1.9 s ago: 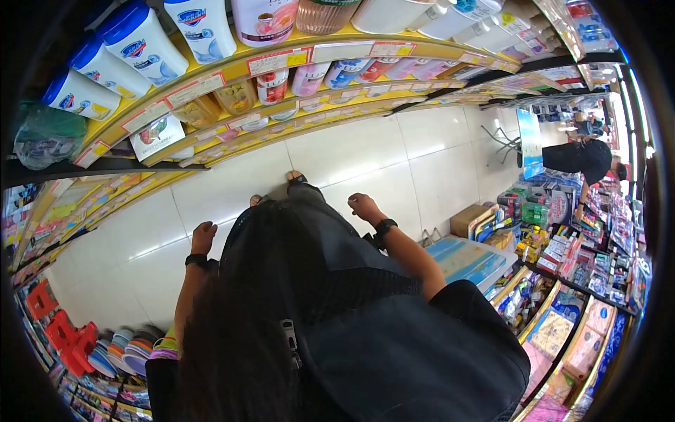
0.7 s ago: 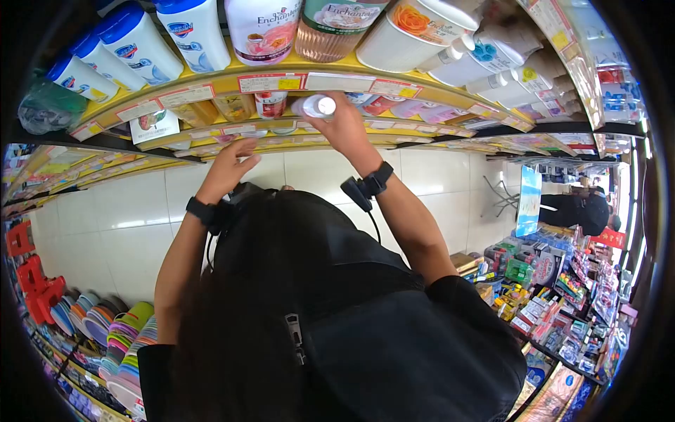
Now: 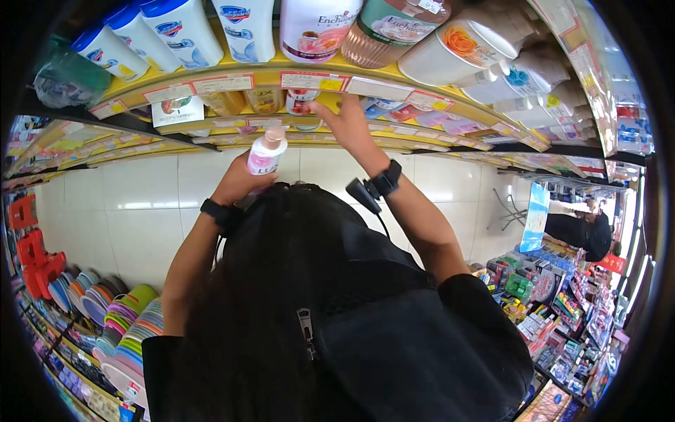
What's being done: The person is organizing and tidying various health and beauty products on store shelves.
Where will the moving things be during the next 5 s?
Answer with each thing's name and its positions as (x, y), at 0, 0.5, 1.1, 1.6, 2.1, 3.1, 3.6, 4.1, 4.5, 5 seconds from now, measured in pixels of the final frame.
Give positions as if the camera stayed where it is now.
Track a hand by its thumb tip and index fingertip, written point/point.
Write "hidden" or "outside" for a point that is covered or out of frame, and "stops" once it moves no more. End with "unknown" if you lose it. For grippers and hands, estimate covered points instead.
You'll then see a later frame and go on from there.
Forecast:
pink-label pump bottle: (265, 155) (270, 160) (311, 171) (261, 171) (240, 183) (250, 181) (326, 167) (336, 173) (331, 176) (262, 186)
white pump bottle with red label: (302, 101) (306, 109) (321, 135) (259, 139) (230, 156) (238, 153) (324, 141) (332, 151) (338, 143) (374, 105)
blue-label pump bottle: (378, 108) (378, 108) (378, 108) (378, 108) (377, 108) (307, 101) stops
left hand: (276, 177)/(273, 155) (283, 175)/(275, 146) (326, 196)/(327, 154) (283, 189)/(264, 145) (264, 196)/(233, 158) (268, 195)/(243, 157) (323, 192)/(329, 156) (328, 199)/(334, 163) (323, 200)/(328, 167) (275, 209)/(269, 183)
right hand: (312, 103)/(318, 88) (301, 121)/(309, 91) (319, 150)/(322, 118) (388, 108)/(410, 91) (374, 111)/(384, 97) (319, 102)/(325, 90) (341, 163)/(336, 152) (341, 167)/(337, 145) (337, 158)/(340, 135) (384, 106)/(391, 96)

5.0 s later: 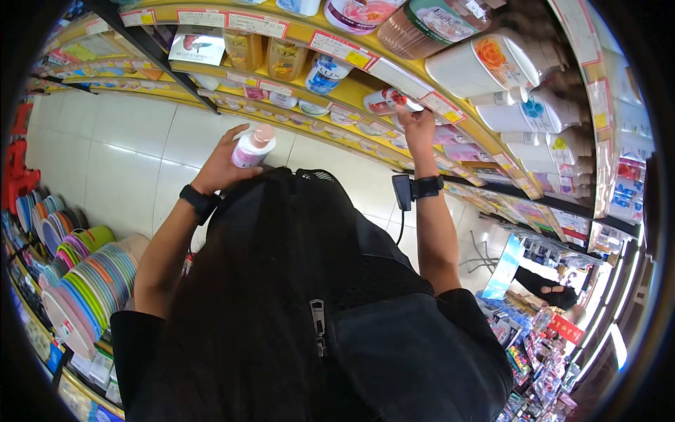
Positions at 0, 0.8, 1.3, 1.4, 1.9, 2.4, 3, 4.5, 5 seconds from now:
pink-label pump bottle: (252, 148) (253, 146) (259, 143) (265, 140) (343, 130) (369, 103) (358, 90) stops
left hand: (260, 169)/(262, 141) (263, 166)/(258, 132) (268, 162)/(263, 129) (274, 160)/(269, 129) (337, 152)/(340, 123) (253, 156)/(250, 141) (214, 202)/(211, 196) (215, 196)/(215, 193) (216, 197)/(210, 193)
right hand: (397, 105)/(407, 99) (410, 93)/(417, 84) (402, 105)/(411, 97) (403, 111)/(425, 98) (351, 126)/(358, 115) (376, 100)/(390, 91) (371, 79)/(381, 76) (362, 122)/(378, 102) (346, 219)/(346, 216)

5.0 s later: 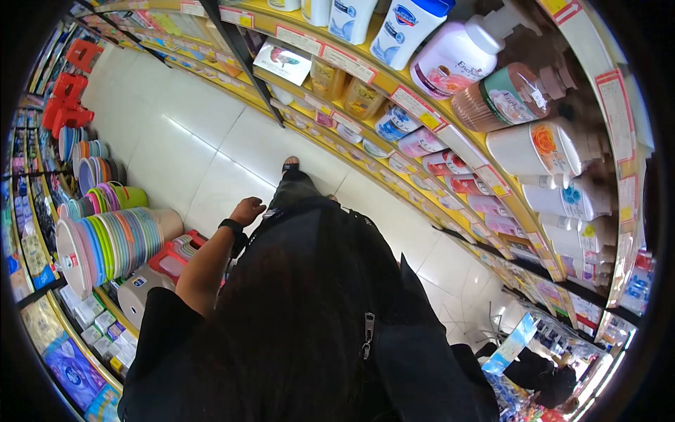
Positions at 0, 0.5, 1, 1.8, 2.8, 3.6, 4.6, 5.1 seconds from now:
left hand: (265, 205)/(260, 199) (253, 200)/(248, 195) (207, 203)/(206, 200) (172, 217)/(173, 216) (143, 194)/(145, 193) (123, 149)/(128, 148) (127, 136)/(129, 138) (118, 109)/(121, 110)
right hand: (377, 261)/(377, 258) (386, 222)/(386, 221) (345, 214)/(349, 214) (278, 193)/(284, 194) (217, 116)/(225, 117) (195, 194)/(202, 194) (207, 104)/(215, 107) (179, 117)/(185, 121)

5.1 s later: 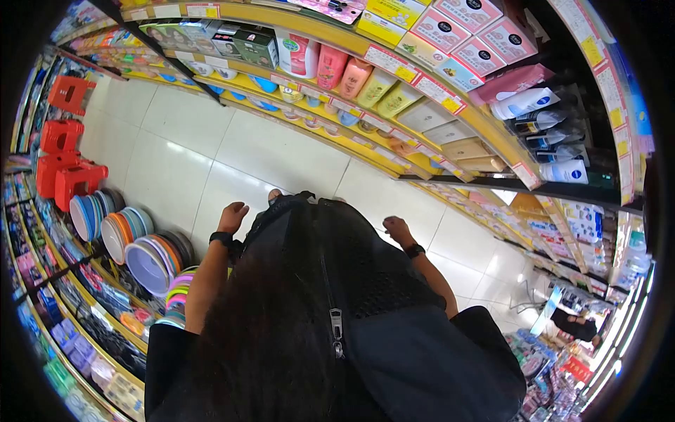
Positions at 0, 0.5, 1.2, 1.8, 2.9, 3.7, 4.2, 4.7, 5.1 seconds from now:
yellow-green bottle with white cap: (398, 100) (398, 100) (398, 100) (398, 100) (398, 111) (294, 123) (285, 130) (291, 129) (293, 131)
yellow-green bottle with white cap: (376, 89) (376, 89) (376, 89) (376, 89) (376, 89) (376, 89) (385, 96) (391, 97) (384, 95)
left hand: (247, 204)/(243, 201) (220, 200)/(219, 198) (231, 202)/(227, 199) (250, 189)/(245, 187) (332, 129)/(332, 110) (300, 141)/(292, 121) (293, 145)/(283, 128) (299, 145)/(289, 128) (299, 150)/(291, 129)
right hand: (383, 218)/(383, 219) (356, 233)/(357, 232) (368, 201)/(370, 200) (412, 138)/(425, 114) (395, 121)/(418, 102) (375, 89)/(391, 81) (382, 89)/(397, 83) (391, 95)/(407, 89) (376, 111)/(392, 87)

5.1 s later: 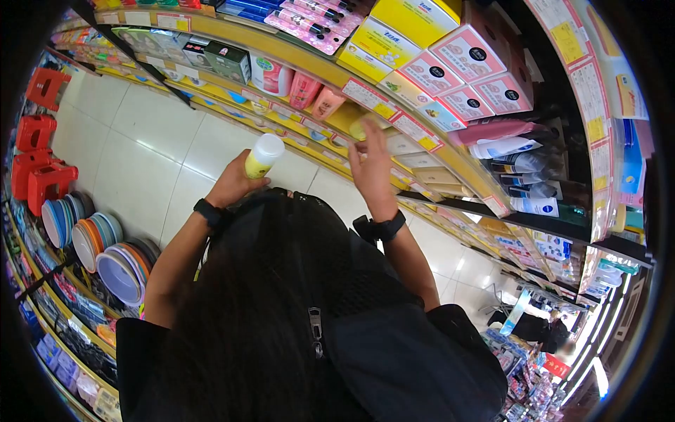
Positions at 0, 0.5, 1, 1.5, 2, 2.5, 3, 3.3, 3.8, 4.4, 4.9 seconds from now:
yellow-green bottle with white cap: (263, 156) (301, 156) (350, 124) (351, 113) (346, 114) stops
left hand: (269, 179)/(261, 155) (295, 178)/(295, 150) (270, 171)/(269, 154) (234, 186)/(230, 176) (232, 195)/(227, 183) (233, 197)/(228, 187) (232, 199)/(227, 187) (231, 200)/(227, 192) (231, 200)/(227, 191) (231, 202)/(227, 193) (229, 207)/(225, 201)
right hand: (349, 143)/(368, 118) (299, 169)/(312, 133) (351, 133)/(376, 114) (351, 118)/(372, 102) (351, 111)/(372, 93) (352, 114)/(373, 97) (356, 102)/(369, 89) (357, 104)/(366, 97) (353, 120)/(366, 102) (354, 129)/(364, 106) (336, 180)/(336, 173)

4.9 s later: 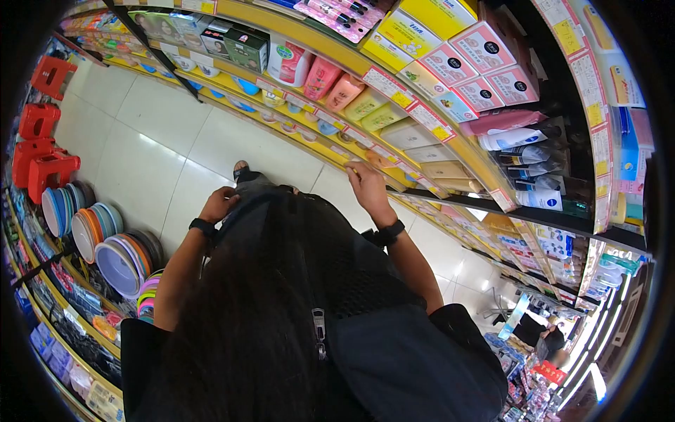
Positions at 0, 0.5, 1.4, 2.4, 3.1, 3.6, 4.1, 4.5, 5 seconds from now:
left hand: (238, 195)/(234, 189) (230, 203)/(228, 204) (228, 213)/(226, 214) (223, 200)/(221, 199) (233, 201)/(229, 201) unknown
right hand: (349, 169)/(349, 162) (344, 181)/(345, 180) (356, 212)/(356, 211) (372, 100)/(369, 84) (383, 93)/(376, 84) (379, 92)/(374, 84) (442, 79)/(444, 59) (457, 67)/(463, 44) (476, 73)/(477, 57)

